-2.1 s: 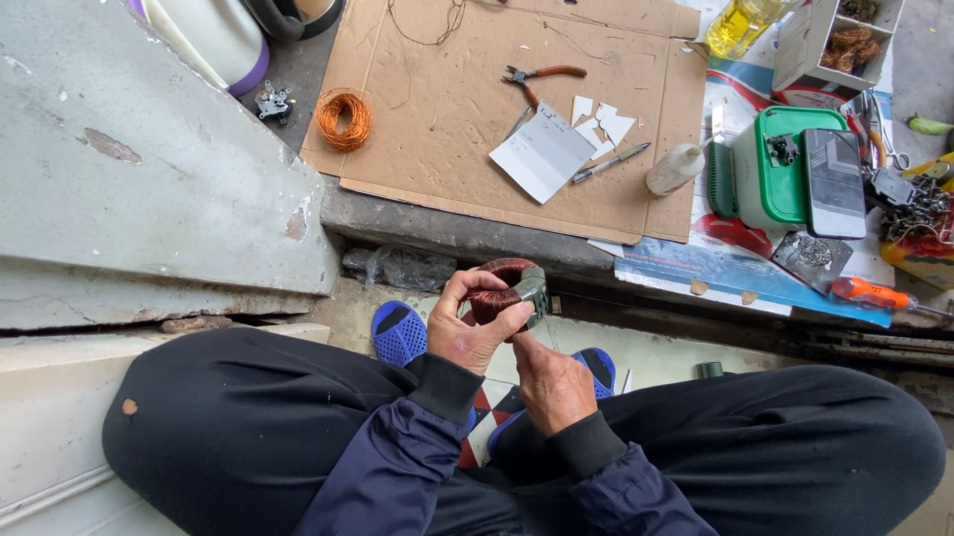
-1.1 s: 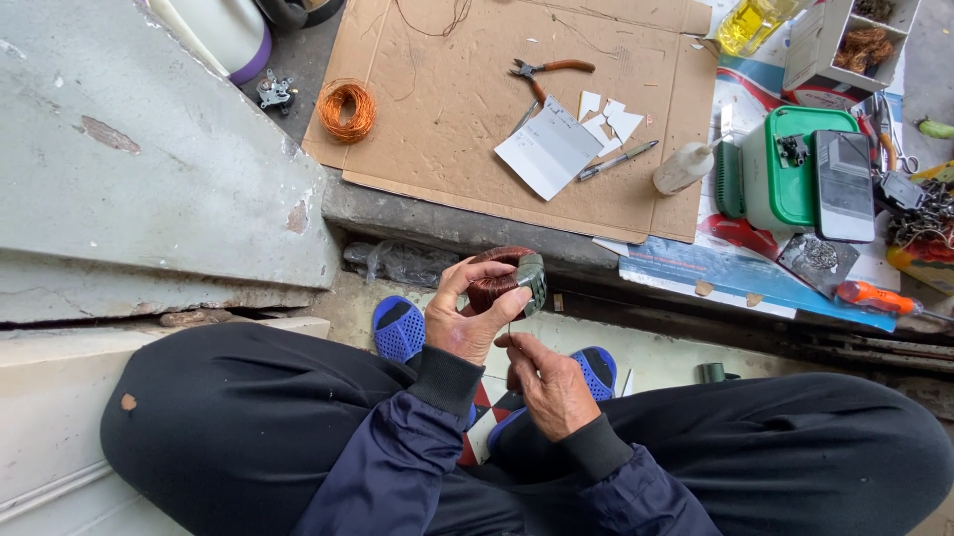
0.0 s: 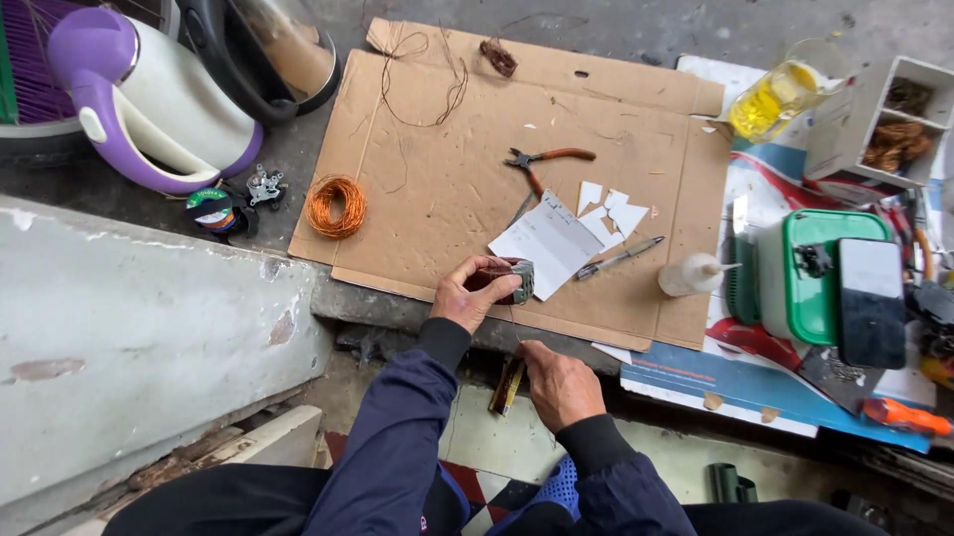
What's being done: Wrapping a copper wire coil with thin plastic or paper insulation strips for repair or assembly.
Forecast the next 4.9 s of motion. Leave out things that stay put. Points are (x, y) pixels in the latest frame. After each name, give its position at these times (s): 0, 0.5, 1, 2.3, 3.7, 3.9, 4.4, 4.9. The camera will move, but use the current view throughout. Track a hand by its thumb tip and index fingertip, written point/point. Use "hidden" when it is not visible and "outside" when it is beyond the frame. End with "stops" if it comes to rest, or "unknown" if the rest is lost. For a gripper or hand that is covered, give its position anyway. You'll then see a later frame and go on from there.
copper-wound toroidal coil: (502, 280) (494, 286) (489, 287) (491, 294) (482, 285) (483, 284) (485, 278) (481, 288)
left hand: (527, 281)/(511, 267) (497, 282)/(492, 278) (489, 289)/(482, 276) (513, 300)/(496, 284) (498, 289)/(484, 281) (495, 284)/(482, 277) (488, 273)/(476, 270) (492, 282)/(481, 273)
right hand: (533, 361)/(521, 352) (517, 359)/(507, 348) (527, 373)/(520, 354) (511, 284)/(522, 291) (499, 317)/(508, 346) (516, 295)/(513, 328) (497, 311)/(498, 344) (458, 356)/(460, 370)

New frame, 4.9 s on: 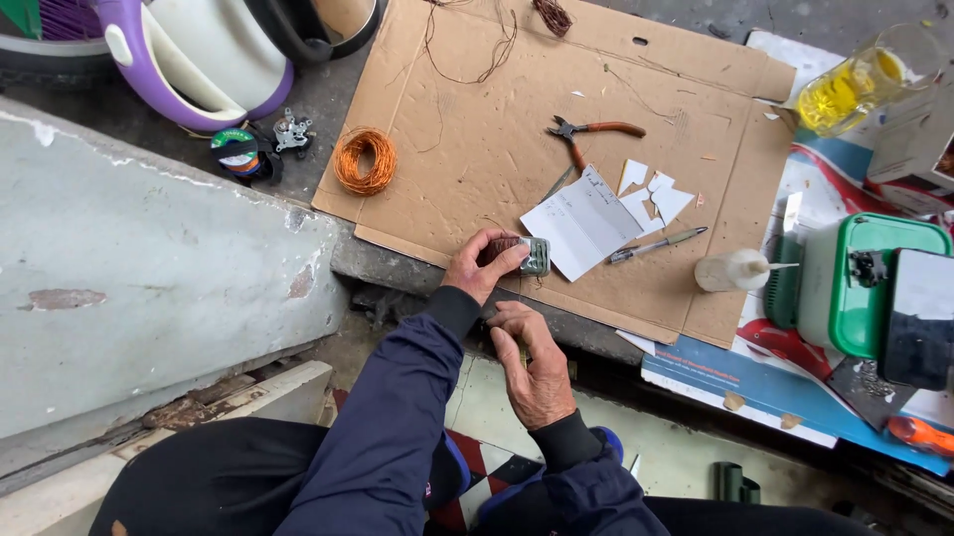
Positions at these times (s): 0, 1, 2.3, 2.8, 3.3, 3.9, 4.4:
left hand: (531, 251)/(519, 239) (537, 254)/(529, 238) (530, 246)/(526, 237) (535, 250)/(532, 233) (537, 272)/(520, 237) (533, 258)/(522, 235) (531, 247)/(524, 234)
right hand: (496, 327)/(496, 342) (502, 235)/(516, 238) (520, 208)/(531, 214) stops

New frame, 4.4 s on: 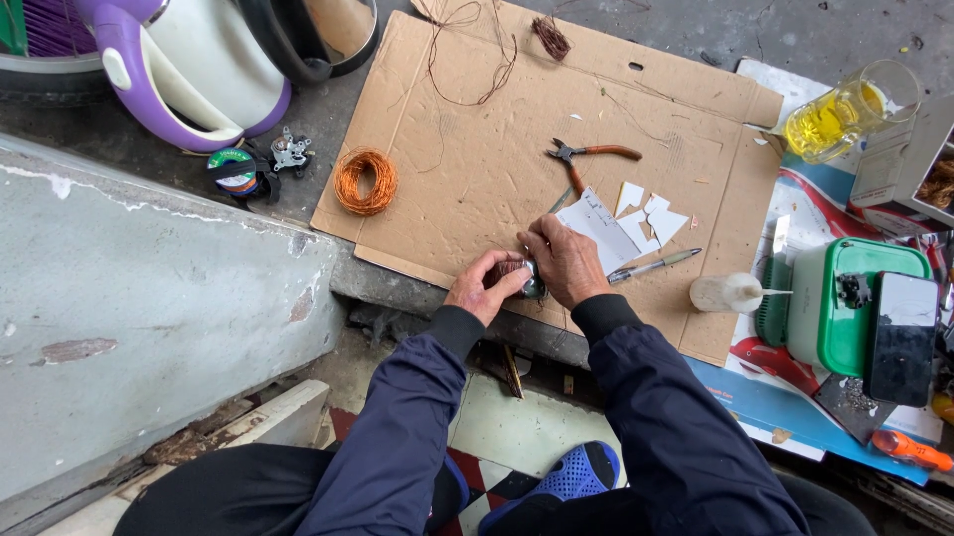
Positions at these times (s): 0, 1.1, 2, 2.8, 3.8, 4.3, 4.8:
copper-wound toroidal coil: (517, 277) (530, 275) (527, 307) (522, 303) (528, 292) (536, 273) (525, 277)
yellow shuttle wound with wire: (511, 371) (522, 367) (608, 309) (528, 289) (522, 338) (534, 309) (527, 301)
left hand: (531, 275)/(522, 261) (542, 272)/(506, 258) (554, 337)/(514, 281) (555, 327)/(521, 278) (538, 291)/(524, 283) (550, 277)/(527, 274) (540, 277)/(520, 274)
right hand: (521, 236)/(533, 241) (523, 387)/(532, 372) (611, 324)/(619, 298) (530, 281)/(527, 279) (481, 516)/(488, 517) unknown

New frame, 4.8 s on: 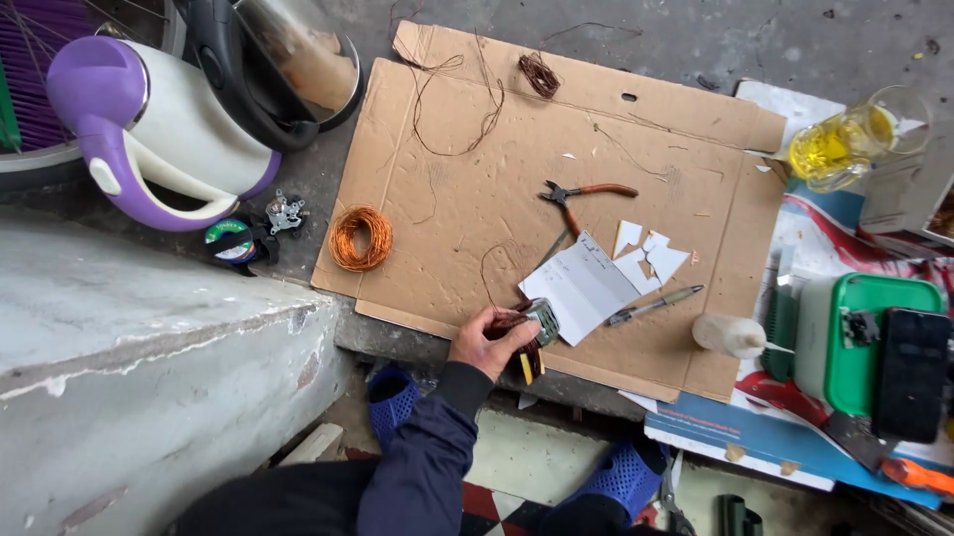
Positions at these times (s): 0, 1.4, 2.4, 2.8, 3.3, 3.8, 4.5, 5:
yellow shuttle wound with wire: (531, 362) (667, 394) stops
left hand: (543, 327)/(523, 318) (545, 327)/(524, 314) (533, 317)/(516, 300) (533, 321)/(515, 305) (530, 322)/(512, 302) (530, 322)/(513, 300) (523, 322)/(503, 307) (533, 328)/(510, 310)
right hand: outside (560, 386)/(583, 355) (570, 391)/(569, 382) (576, 398)/(572, 388) (582, 410)/(577, 402) (587, 422)/(583, 413) (557, 407)/(566, 386) (535, 366)/(531, 373)

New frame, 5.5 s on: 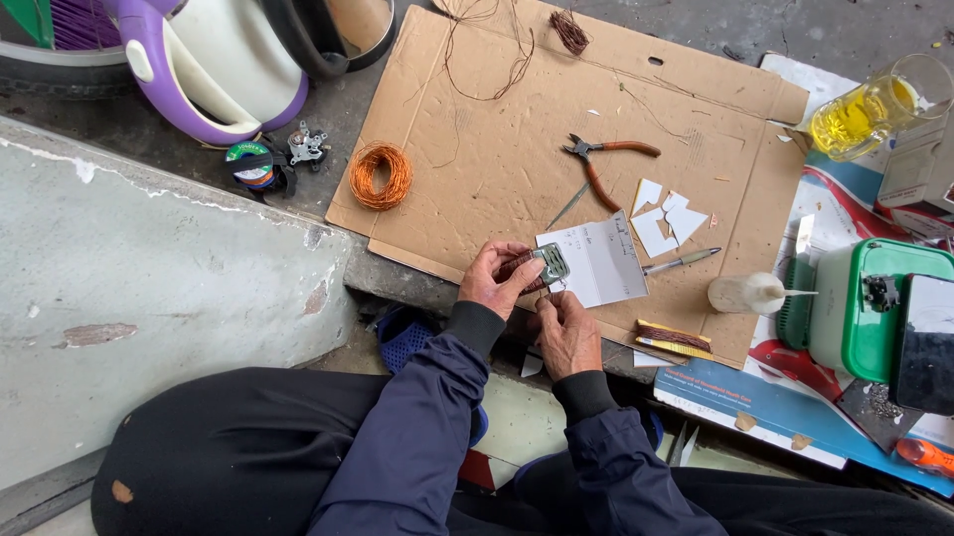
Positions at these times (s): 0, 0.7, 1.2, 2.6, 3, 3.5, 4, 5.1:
copper-wound toroidal coil: (538, 266) (536, 269) (538, 269) (546, 270) (556, 268) (566, 277) (571, 263) (575, 254)
left hand: (547, 264)/(528, 251) (545, 264)/(527, 253) (544, 268)/(530, 255) (555, 272)/(553, 252) (559, 276)/(561, 249) (565, 303)/(561, 243) (575, 278)/(570, 224) (579, 245)/(574, 223)
right hand: (543, 302)/(540, 313) (546, 303)/(544, 291) (550, 310)/(543, 302) (568, 282)/(572, 284) (573, 276)/(580, 281) (587, 277)/(593, 284) (602, 253)/(600, 258) (609, 232)/(608, 244)

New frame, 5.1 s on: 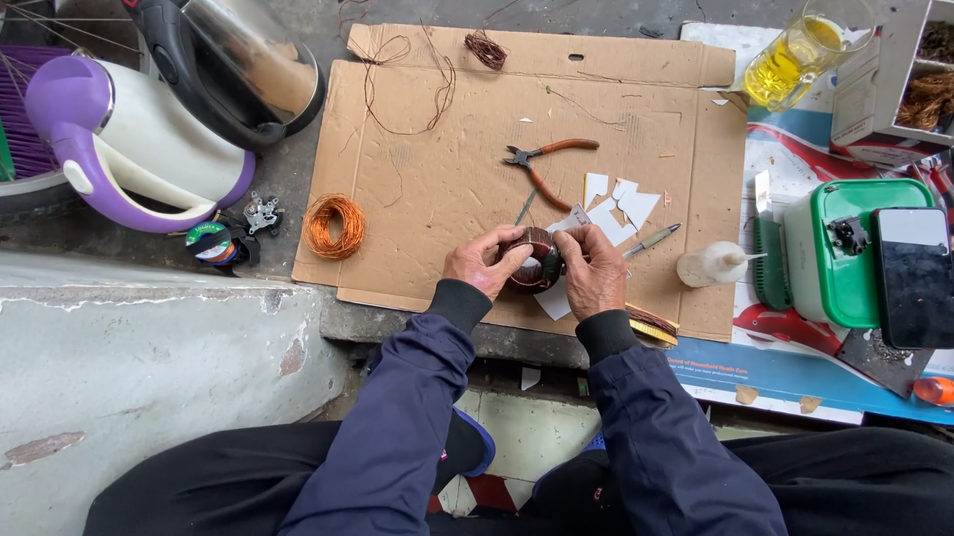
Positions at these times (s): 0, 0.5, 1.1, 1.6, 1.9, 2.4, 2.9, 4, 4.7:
left hand: (529, 252)/(522, 231) (527, 261)/(519, 242) (530, 258)/(523, 244) (529, 262)/(521, 247) (529, 264)/(516, 250) (531, 264)/(514, 247) (530, 265)/(511, 250) (532, 274)/(515, 241) (546, 283)/(538, 230)
right hand: (558, 232)/(560, 243) (552, 238)/(555, 243) (551, 239)/(555, 242) (551, 240)/(554, 243) (549, 239)/(551, 242) (549, 242)/(550, 243) (547, 243)/(549, 245) (543, 249)/(546, 253) (556, 241)/(557, 247)

